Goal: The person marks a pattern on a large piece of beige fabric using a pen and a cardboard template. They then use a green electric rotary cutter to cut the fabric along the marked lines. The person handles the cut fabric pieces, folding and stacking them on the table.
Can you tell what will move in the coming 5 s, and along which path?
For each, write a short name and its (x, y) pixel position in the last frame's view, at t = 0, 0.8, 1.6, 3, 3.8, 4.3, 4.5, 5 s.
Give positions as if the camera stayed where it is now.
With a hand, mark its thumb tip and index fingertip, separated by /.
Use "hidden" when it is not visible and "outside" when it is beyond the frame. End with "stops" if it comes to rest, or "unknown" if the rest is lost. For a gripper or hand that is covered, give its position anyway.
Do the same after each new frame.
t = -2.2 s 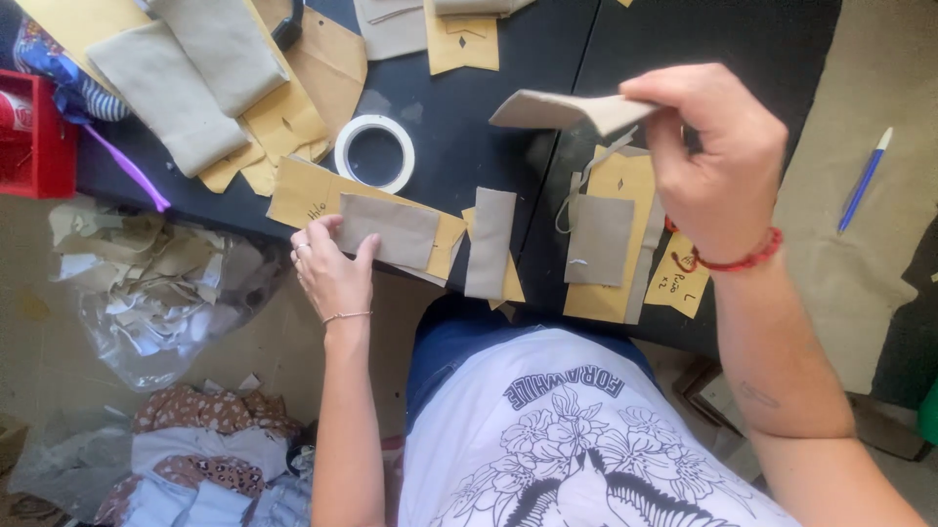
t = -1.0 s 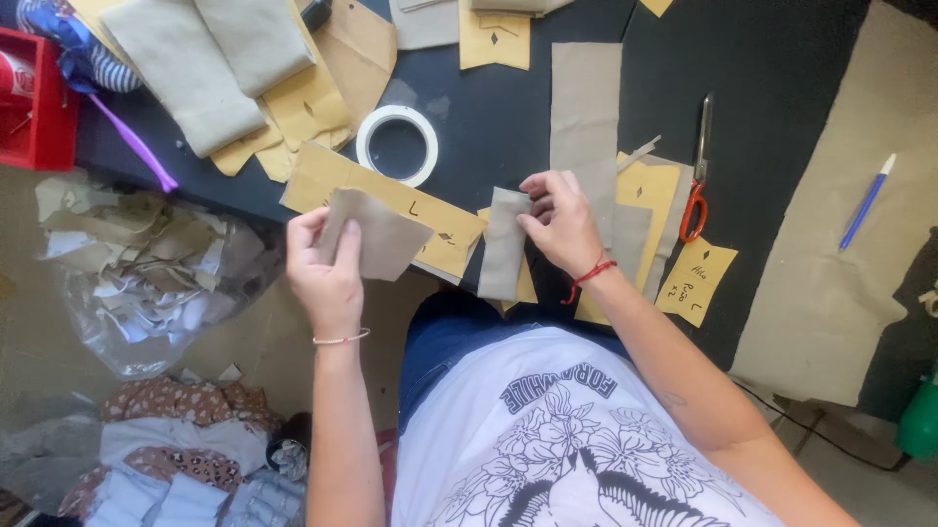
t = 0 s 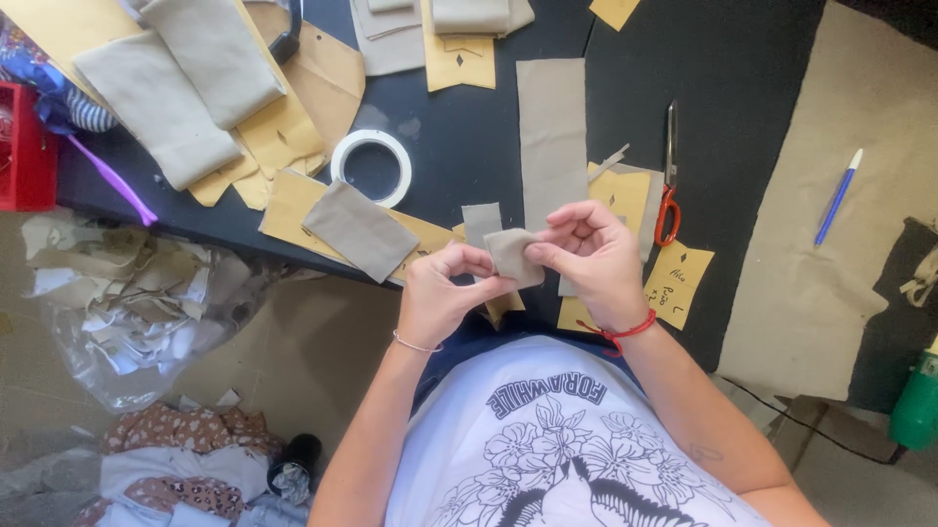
folded beige fabric rectangle: (359, 230) (359, 230) (359, 230) (478, 300) (452, 284) (481, 290) (484, 288) (595, 282)
narrow folded beige fabric strip: (513, 255) (600, 125) (550, 166) stops
narrow folded beige fabric strip: (482, 227) (386, 212) (443, 256) (481, 285) (471, 247) (481, 257) (484, 257) (596, 275)
long yellow cardboard template: (359, 231) (359, 231) (359, 231) (361, 234) (221, 350) (362, 240) (376, 234) (382, 237)
narrow yellow cardboard template: (501, 300) (501, 300) (501, 300) (501, 300) (501, 300) (501, 300) (501, 300) (605, 254)
left hand: (514, 284)/(496, 271) (358, 220)/(367, 190) (409, 243)/(409, 224) (308, 231)/(250, 212) (80, 337)/(98, 330) (268, 243)/(248, 243) (311, 239)/(269, 228) (340, 235)/(275, 214)
right hand: (528, 248)/(552, 218) (694, 162)/(717, 154) (490, 301)/(475, 244) (493, 282)/(480, 266) (473, 254)/(476, 240) (484, 268)/(482, 245) (499, 270)/(490, 248) (638, 260)/(619, 253)

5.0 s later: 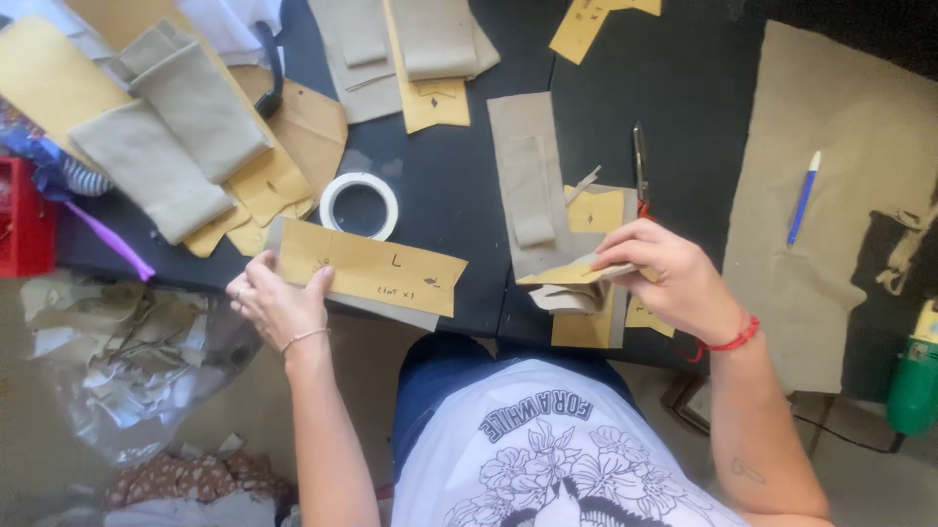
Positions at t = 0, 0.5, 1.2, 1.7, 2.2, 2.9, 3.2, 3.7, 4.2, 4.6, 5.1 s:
folded beige fabric rectangle: (569, 299) (574, 294) (458, 287) (625, 310) (448, 247) (284, 307) (343, 306) (369, 271) (339, 271) (325, 263) (325, 263)
narrow folded beige fabric strip: (575, 290) (581, 277) (485, 279) (639, 297) (438, 244) (293, 300) (353, 299) (389, 277) (354, 277) stops
long yellow cardboard template: (371, 268) (362, 270) (280, 354) (319, 261) stops
narrow yellow cardboard template: (575, 272) (548, 286) (371, 283) hidden hidden hidden hidden hidden hidden hidden hidden
small notched cardboard cuff template: (651, 313) (651, 313) (651, 313) (651, 313) (665, 291) (437, 288) (404, 310) hidden hidden hidden hidden
left hand: (329, 271)/(265, 256) (290, 275)/(268, 274) (173, 341)/(146, 346) (423, 253)/(389, 217) (455, 259)/(453, 235) (283, 310)/(253, 301) (330, 303)/(327, 287) (305, 289)/(272, 269) (290, 289)/(257, 276) (316, 294)/(286, 276) (527, 270)/(522, 264)
right hand: (612, 273)/(593, 268) (609, 269)/(575, 283) (500, 266)/(461, 296) (672, 303)/(637, 295) (663, 282)/(708, 262) (436, 273)/(422, 237) (385, 278)/(363, 263) (406, 286)/(404, 239) (374, 284)/(370, 245) (417, 277)/(415, 243) (551, 266)/(575, 248)

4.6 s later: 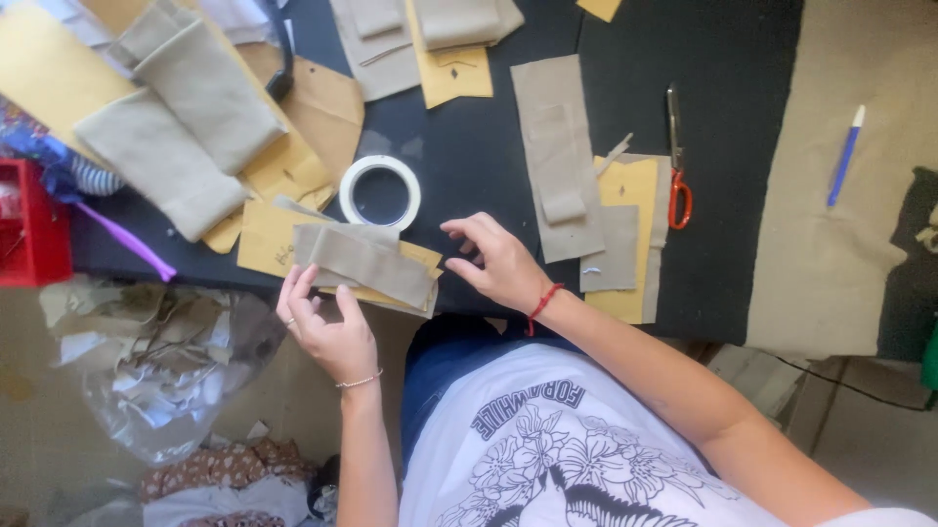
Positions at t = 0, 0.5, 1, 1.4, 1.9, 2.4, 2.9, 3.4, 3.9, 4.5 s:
long beige fabric strip: (558, 158) (560, 153) (553, 155) (533, 198) (529, 204) (530, 203) (525, 206) (520, 218) (525, 212) (525, 212)
narrow folded beige fabric strip: (555, 164) (555, 164) (555, 164) (530, 202) (529, 208) (533, 206) (524, 207) (521, 220) stops
folded beige fabric square with white mark: (611, 249) (611, 249) (611, 249) (611, 249) (606, 250) (711, 224) (633, 250) stops
thin beige fabric scrap: (613, 155) (613, 155) (613, 155) (613, 155) (613, 155) (613, 155) (601, 183) (672, 110) (611, 98) (611, 98)
left hand: (345, 287)/(315, 270) (562, 249)/(556, 243) (559, 235)/(546, 290) (541, 224)/(516, 197) (531, 251)/(506, 203) (528, 257)/(504, 216) (498, 251)/(496, 227) (513, 269)/(519, 262) (532, 287)/(518, 287) (600, 305)/(577, 259)
right hand: (448, 263)/(444, 228) (583, 243)/(607, 223) (571, 232)/(593, 241) (562, 287)/(561, 281) (612, 256)/(646, 224) (719, 222)/(748, 201) (580, 226)/(570, 208) (703, 87)/(698, 83) (676, 176)/(691, 173) (756, 193)/(759, 189)

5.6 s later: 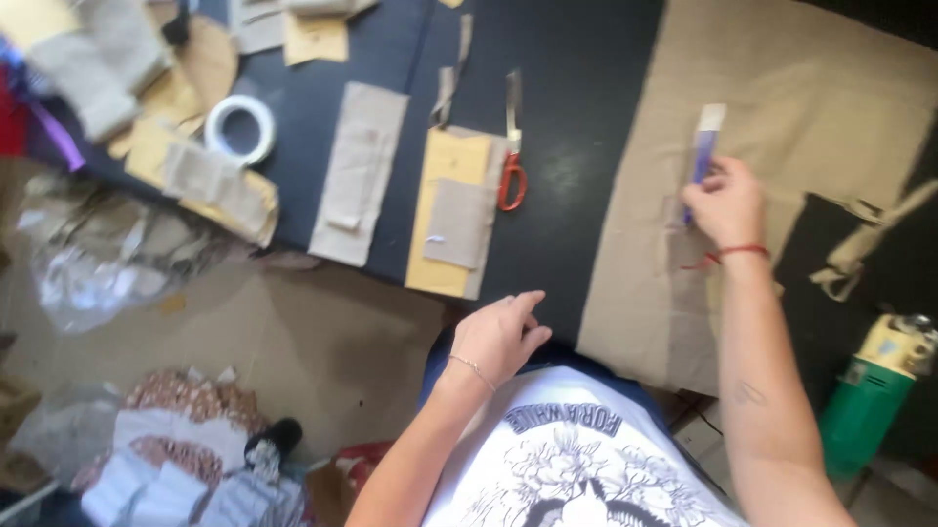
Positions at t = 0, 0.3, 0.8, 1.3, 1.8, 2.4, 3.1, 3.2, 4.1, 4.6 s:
folded beige fabric rectangle: (198, 176) (198, 176) (198, 176) (198, 176) (191, 170) (181, 186) (206, 175) (215, 193) stops
narrow folded beige fabric strip: (215, 190) (215, 190) (222, 180) (220, 184) (222, 181) (185, 181) (225, 181) (231, 211) stops
small notched cardboard cuff template: hidden hidden hidden (219, 208) (221, 210) (187, 189) (289, 120) (389, 130) (693, 300) (693, 300)
blue pen with white cap: (703, 158) (679, 244) (325, 201) (251, 143) (224, 168) (209, 176) (376, 128) (473, 148) (762, 363) (829, 200)
large beige fabric sheet: (733, 183) (733, 183) (733, 183) (733, 183) (733, 183) (733, 183) (733, 183) (733, 183) (733, 183) (704, 228)
left hand: (542, 333)/(540, 297) (351, 256)/(351, 239) (253, 211)/(220, 184) (149, 196)/(149, 199) (222, 189)/(178, 175) (128, 183)/(124, 186) (250, 192)/(219, 173) (270, 192)/(218, 158) (601, 269)/(601, 234) (673, 112)/(672, 107)
right hand: (692, 190)/(708, 162) (632, 214)/(652, 231) (298, 191)/(291, 195) (238, 177)/(241, 161) (222, 187)/(215, 182) (232, 211)/(229, 168) (365, 155)/(368, 139) (446, 175)/(460, 161) (737, 362)/(734, 371) (793, 222)/(799, 224)

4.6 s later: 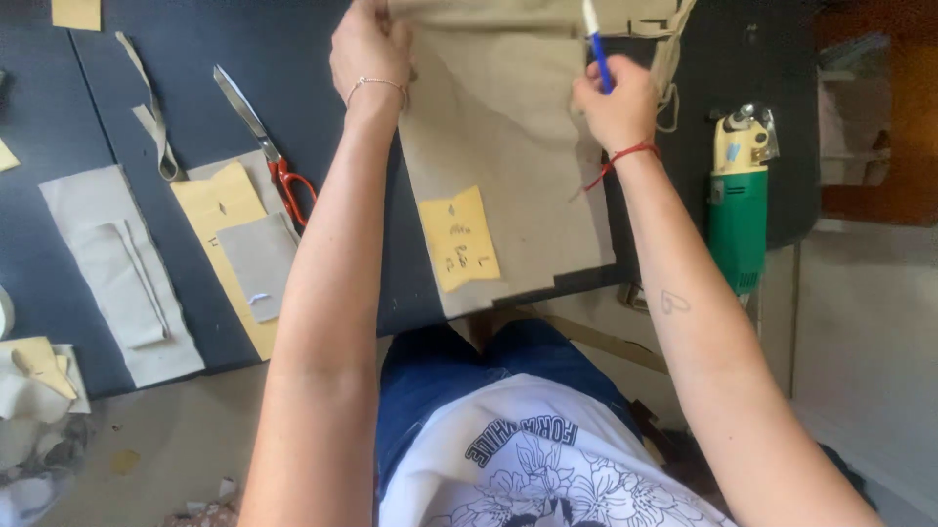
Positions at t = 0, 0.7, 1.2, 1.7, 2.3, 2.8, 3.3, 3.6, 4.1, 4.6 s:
small notched cardboard cuff template: (459, 239) (423, 199) (429, 220) (427, 218) (433, 217) (436, 219) (438, 223) (435, 222) stops
blue pen with white cap: (596, 45) (503, 214) (500, 233) (513, 215) (515, 230) (497, 235) (539, 275) (532, 253) (474, 179) (469, 180)
large beige fabric sheet: (501, 139) (473, 142) stops
left hand: (395, 33)/(393, 27) (406, 274)/(409, 238) (405, 289)/(416, 255) (441, 250)/(454, 229) (470, 252)/(465, 201) (470, 254)/(466, 197) (453, 252)/(462, 202) (450, 247)/(451, 217) (443, 241)/(453, 211) (443, 246)/(452, 218)
right hand: (582, 85)/(587, 84) (476, 242)/(484, 226) (479, 259)/(482, 245) (501, 228)/(503, 232) (482, 215)/(481, 204) (473, 226)/(469, 204) (498, 259)/(498, 249) (491, 232)/(485, 218) (427, 181)/(423, 175) (426, 182)/(422, 177)

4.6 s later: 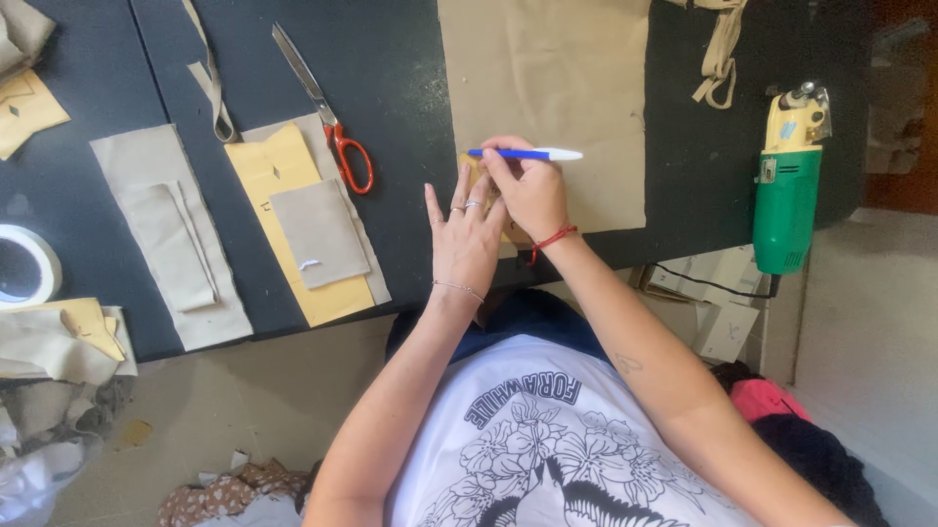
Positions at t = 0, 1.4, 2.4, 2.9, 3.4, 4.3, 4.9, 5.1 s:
small notched cardboard cuff template: (492, 198) (441, 211) (377, 199) stops
blue pen with white cap: (525, 154) (614, 175) stops
large beige fabric sheet: (545, 102) (545, 102) (531, 140) (520, 127) (528, 78) (554, 0) (536, 14) (536, 14)
green electric rotary cutter: (790, 180) (803, 161) (559, 336) (538, 314) (526, 240) (573, 122) (542, 187) (597, 251)
left hand: (496, 220)/(510, 191) (429, 197)/(412, 184) (506, 267)/(502, 259) (494, 263)/(494, 261) (494, 255)/(491, 253) (501, 254)/(492, 245) (467, 290)/(467, 280) (455, 297)/(454, 279)
right hand: (490, 153)/(485, 149) (744, 191)/(823, 160) (530, 352)/(557, 320) (509, 321)/(533, 302) (480, 246)/(512, 233) (595, 156)/(562, 116) (575, 229)/(547, 184) (632, 283)/(603, 244)

